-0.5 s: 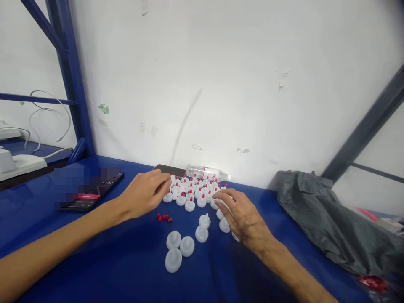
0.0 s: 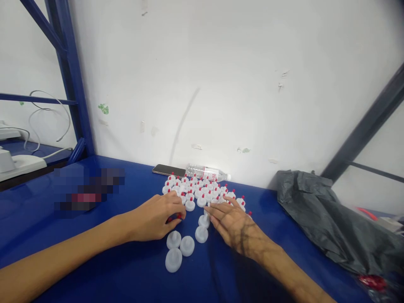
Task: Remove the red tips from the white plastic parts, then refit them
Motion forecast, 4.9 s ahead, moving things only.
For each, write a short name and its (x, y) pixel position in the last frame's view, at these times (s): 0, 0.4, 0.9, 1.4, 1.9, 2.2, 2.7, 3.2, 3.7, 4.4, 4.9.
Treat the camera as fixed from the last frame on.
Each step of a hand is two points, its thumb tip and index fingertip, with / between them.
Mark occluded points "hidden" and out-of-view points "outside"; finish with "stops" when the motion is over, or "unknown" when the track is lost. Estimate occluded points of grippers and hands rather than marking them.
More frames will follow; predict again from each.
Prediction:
white plastic nozzle cap: hidden hidden (209, 207) (201, 208) (201, 223) (202, 221) (202, 221) (219, 209) (214, 223) (209, 228) (209, 228)
small red tip: hidden hidden hidden (194, 211) hidden hidden hidden (172, 196) hidden hidden hidden
left hand: (176, 219)/(181, 222) (169, 220)/(172, 223) (183, 205)/(194, 197) (191, 212)/(194, 211) (192, 222)/(190, 225) (195, 208)/(186, 224) (195, 213)/(181, 226) (175, 199)/(176, 202) (175, 219)/(178, 222) (177, 201)/(184, 201) (179, 203)/(183, 204)
right hand: (211, 217)/(202, 211) (211, 214)/(203, 211) (210, 215)/(203, 214) (203, 228)/(192, 218) (203, 232)/(199, 224) (202, 227)/(196, 216) (205, 226)/(200, 218) (216, 209)/(212, 204) (215, 214)/(214, 218) (213, 214)/(212, 221) (213, 214)/(212, 222)

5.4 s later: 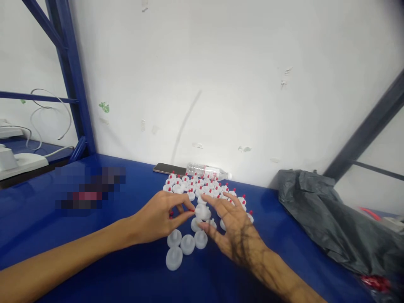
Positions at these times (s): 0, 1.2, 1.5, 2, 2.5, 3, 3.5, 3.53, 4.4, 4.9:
white plastic nozzle cap: (202, 211) (222, 205) (218, 204) (199, 206) (190, 212) stops
white plastic nozzle cap: hidden hidden hidden hidden hidden hidden (209, 200) (209, 201) (220, 201) (220, 210)
left hand: (192, 213)/(192, 213) (179, 205)/(178, 210) (175, 217)/(177, 221) (172, 218)/(172, 221) (175, 216)/(176, 220) (182, 211)/(191, 205) (182, 207)/(193, 202) (182, 205)/(194, 200) (179, 192)/(165, 209) (178, 214)/(178, 217)
right hand: (204, 221)/(201, 199) (219, 204)/(215, 199) (216, 207)/(214, 203) (210, 212)/(203, 211) (209, 209)/(200, 203) (206, 210)/(199, 196) (207, 210)/(202, 198) (207, 210)/(202, 198) (218, 204)/(213, 201) (217, 205)/(215, 210)

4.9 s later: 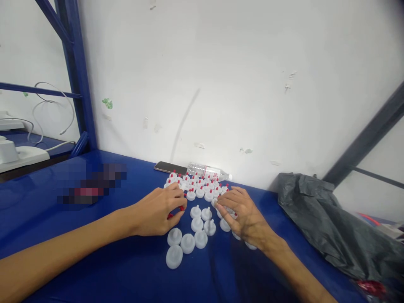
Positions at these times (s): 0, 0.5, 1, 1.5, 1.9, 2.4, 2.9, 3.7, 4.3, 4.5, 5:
white plastic nozzle cap: (220, 210) (212, 218) stops
white plastic nozzle cap: hidden hidden (222, 213) (203, 216) (198, 211) (200, 217) (201, 218) (223, 214) (221, 229) stops
white plastic nozzle cap: hidden hidden hidden hidden hidden hidden hidden hidden (222, 215) (216, 205) (204, 224)
small red tip: hidden hidden (226, 208) (209, 218) (200, 206) (191, 211) hidden hidden hidden hidden hidden
small red tip: hidden hidden hidden hidden hidden hidden hidden hidden (225, 207) (223, 203) (196, 223)
left hand: (179, 213)/(179, 216) (172, 216)/(174, 218) (178, 210)/(174, 216) (191, 223)/(198, 210) (196, 220)/(202, 205) (200, 222)/(198, 221) (196, 216)/(188, 224) (176, 218)/(179, 221) (180, 212)/(179, 219) (185, 204)/(185, 211) (197, 229)/(193, 224)
right hand: (218, 205)/(215, 210) (212, 215)/(209, 220) (220, 217)/(235, 224) (208, 218)/(209, 218) (200, 225)/(199, 204) (195, 230)/(192, 208) (198, 224)/(198, 209) (222, 217)/(224, 217) (223, 210)/(226, 210) (221, 207)/(220, 204) (199, 230)/(200, 218)

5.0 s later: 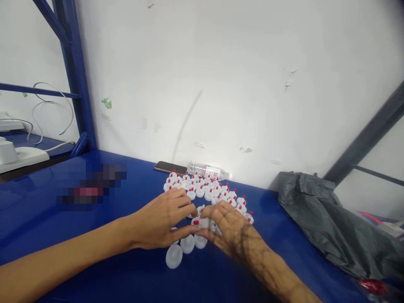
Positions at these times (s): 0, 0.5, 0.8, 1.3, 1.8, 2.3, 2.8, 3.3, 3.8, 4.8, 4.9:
white plastic nozzle cap: (204, 224) (203, 223) (231, 195) (223, 207) (216, 210) stops
white plastic nozzle cap: hidden hidden hidden hidden hidden (230, 216) (217, 203) (203, 223) (220, 201) (228, 205) (228, 206)
small red tip: hidden hidden hidden hidden hidden hidden (222, 205) (193, 221) hidden hidden hidden
left hand: (196, 228)/(192, 223) (196, 227)/(188, 230) (181, 198)/(173, 212) (180, 216)/(181, 218) (178, 218)/(180, 220) (174, 216)/(179, 220) (182, 210)/(183, 214) (195, 224)/(189, 226) (182, 189)/(168, 205) (177, 218)/(177, 219) (178, 218)/(177, 218)
right hand: (199, 230)/(199, 217) (196, 233)/(197, 216) (228, 198)/(224, 192) (222, 205)/(222, 204) (226, 213)/(231, 211) (228, 215)/(228, 211) (218, 210)/(211, 201) (202, 230)/(197, 210) (222, 205)/(216, 196) (231, 201)/(237, 209) (240, 200)/(245, 208)

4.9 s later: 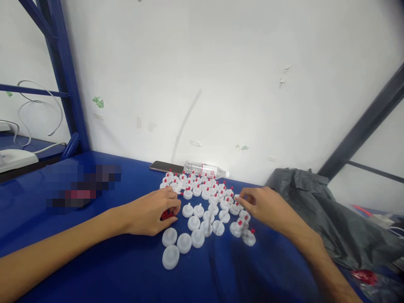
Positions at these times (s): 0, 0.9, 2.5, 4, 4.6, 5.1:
white plastic nozzle cap: (235, 208) (227, 196) (237, 194) (212, 198) (205, 204) (204, 204)
left hand: (174, 219)/(174, 219) (181, 204)/(180, 213) (182, 187)/(166, 202) (174, 217)/(177, 219) stops
right hand: (237, 198)/(241, 206) (224, 199)/(223, 195) (231, 196)/(227, 186) (218, 200)/(212, 198) (210, 203)/(204, 206) (230, 189)/(230, 192)

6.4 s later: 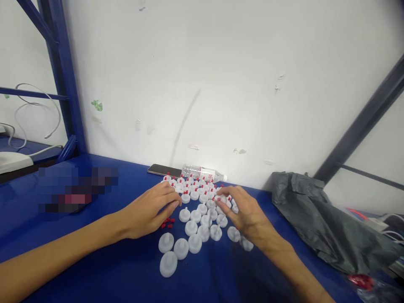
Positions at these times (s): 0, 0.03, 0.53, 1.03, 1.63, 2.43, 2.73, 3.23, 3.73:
white plastic nozzle cap: (223, 202) (215, 204) (200, 232) (209, 210) (231, 194) (227, 199) (226, 200) (227, 201) hidden
left hand: (176, 202)/(180, 209) (177, 204)/(181, 208) (190, 233)/(192, 229) unknown
right hand: (219, 202)/(217, 197) (216, 205)/(215, 198) (188, 253)/(190, 216) (209, 210)/(203, 199) (228, 192)/(227, 190) (223, 197)/(222, 197) (223, 197)/(222, 197) (225, 196)/(225, 196) (231, 202)/(232, 207)

